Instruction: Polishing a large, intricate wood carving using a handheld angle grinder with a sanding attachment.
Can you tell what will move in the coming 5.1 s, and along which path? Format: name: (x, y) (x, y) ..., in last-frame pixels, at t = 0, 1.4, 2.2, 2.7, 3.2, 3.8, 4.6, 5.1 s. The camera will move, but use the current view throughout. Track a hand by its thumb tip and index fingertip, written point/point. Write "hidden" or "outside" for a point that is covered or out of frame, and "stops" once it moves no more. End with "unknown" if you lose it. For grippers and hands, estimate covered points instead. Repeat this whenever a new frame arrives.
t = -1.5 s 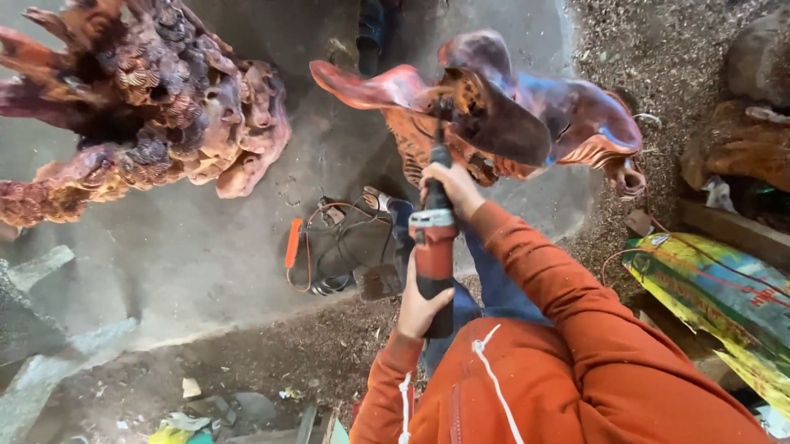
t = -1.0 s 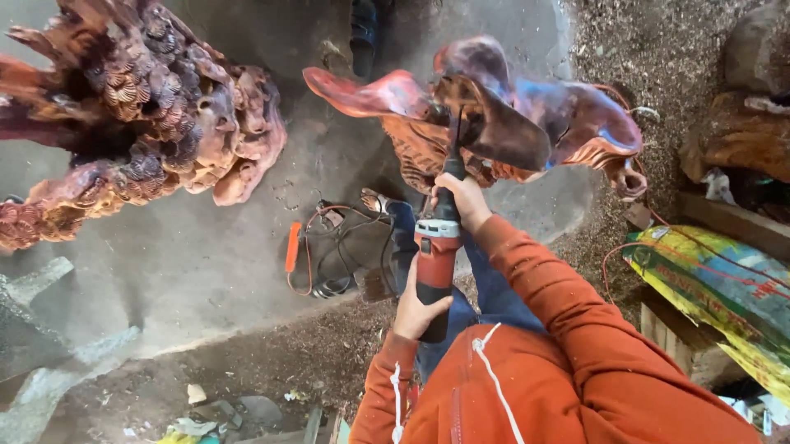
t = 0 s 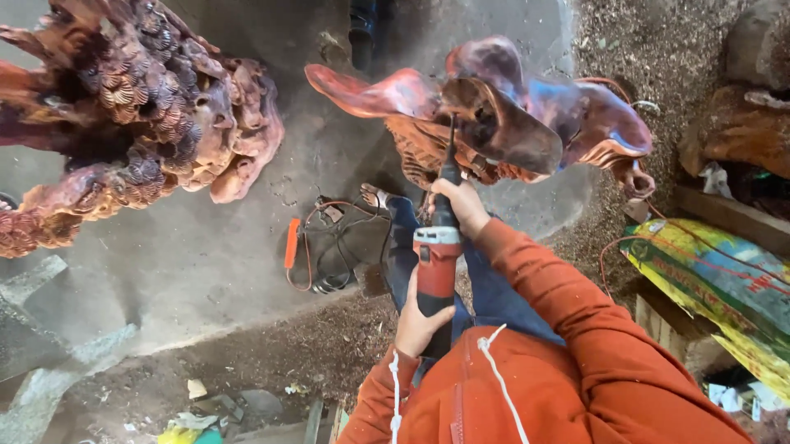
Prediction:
red and black grinder with sanding attachment: (438, 243) (434, 244) (479, 265) (490, 263) (505, 267) (505, 268) (558, 259) (613, 224)
left hand: (464, 302)/(422, 255) (457, 299)/(417, 254) (498, 322)/(449, 275) (527, 329)/(469, 280) (532, 335)/(480, 282) (529, 329)/(480, 280) (579, 326)/(530, 273) (616, 287)/(585, 232)
right hand: (432, 185)/(434, 189) (429, 191)/(431, 193) (483, 207)/(484, 206) (489, 202)/(490, 201) (513, 205)/(514, 205) (513, 211)/(513, 210) (576, 201)/(572, 207) (652, 171)/(642, 178)

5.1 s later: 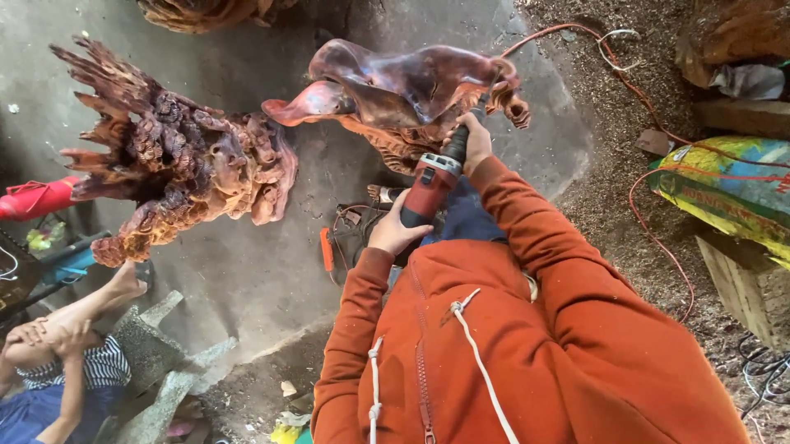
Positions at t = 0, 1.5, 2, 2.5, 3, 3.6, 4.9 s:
red and black grinder with sanding attachment: (436, 173) (431, 179) (405, 242) (332, 329) (325, 370) (364, 331) (364, 241)
left hand: (439, 225)/(415, 186) (447, 235)/(412, 201) (415, 308)/(384, 269) (327, 384)/(315, 344) (302, 406)/(300, 373) (332, 379)/(328, 354) (380, 260)/(369, 246)
right hand: (458, 117)/(459, 125) (438, 118)/(441, 128) (414, 183)/(417, 190) (346, 286)/(350, 291) (350, 343)/(351, 346) (391, 296)/(391, 300) (350, 214)/(353, 217)

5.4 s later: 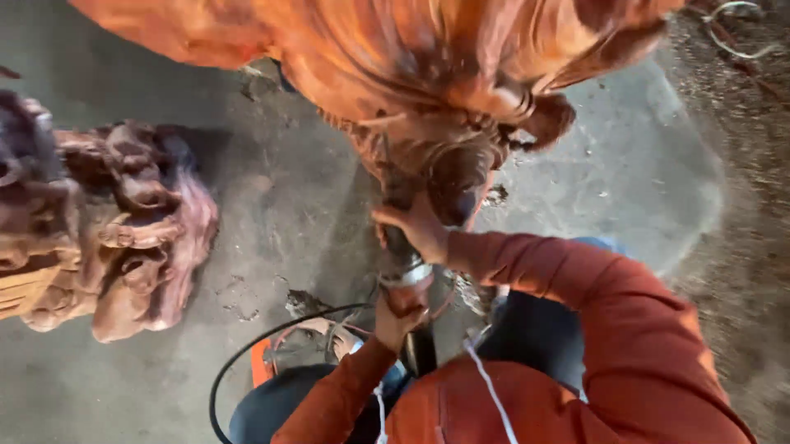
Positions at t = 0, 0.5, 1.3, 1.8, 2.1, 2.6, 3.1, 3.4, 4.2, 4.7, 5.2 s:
red and black grinder with sanding attachment: (405, 274) (441, 263) (453, 229) (458, 226) (462, 223) (468, 219) (472, 219) (465, 211) (455, 209) stops
left hand: (441, 311)/(413, 285) (464, 293)/(441, 261) (480, 252)/(454, 228) (491, 251)/(461, 229) (487, 252)/(459, 229) (484, 252)/(458, 221) (492, 248)/(462, 213) (481, 239)/(449, 209) (480, 238)/(452, 209) (485, 235)/(454, 209) (473, 234)/(454, 210)
right hand: (370, 214)/(383, 233) (425, 203)/(438, 205) (426, 183)/(436, 182) (432, 174)/(438, 173) (439, 171)/(446, 176) (461, 164)/(468, 170) (461, 170)/(473, 179) (456, 158)/(463, 168) (443, 152)/(452, 159) (435, 147)/(437, 151) (429, 141)/(432, 143)

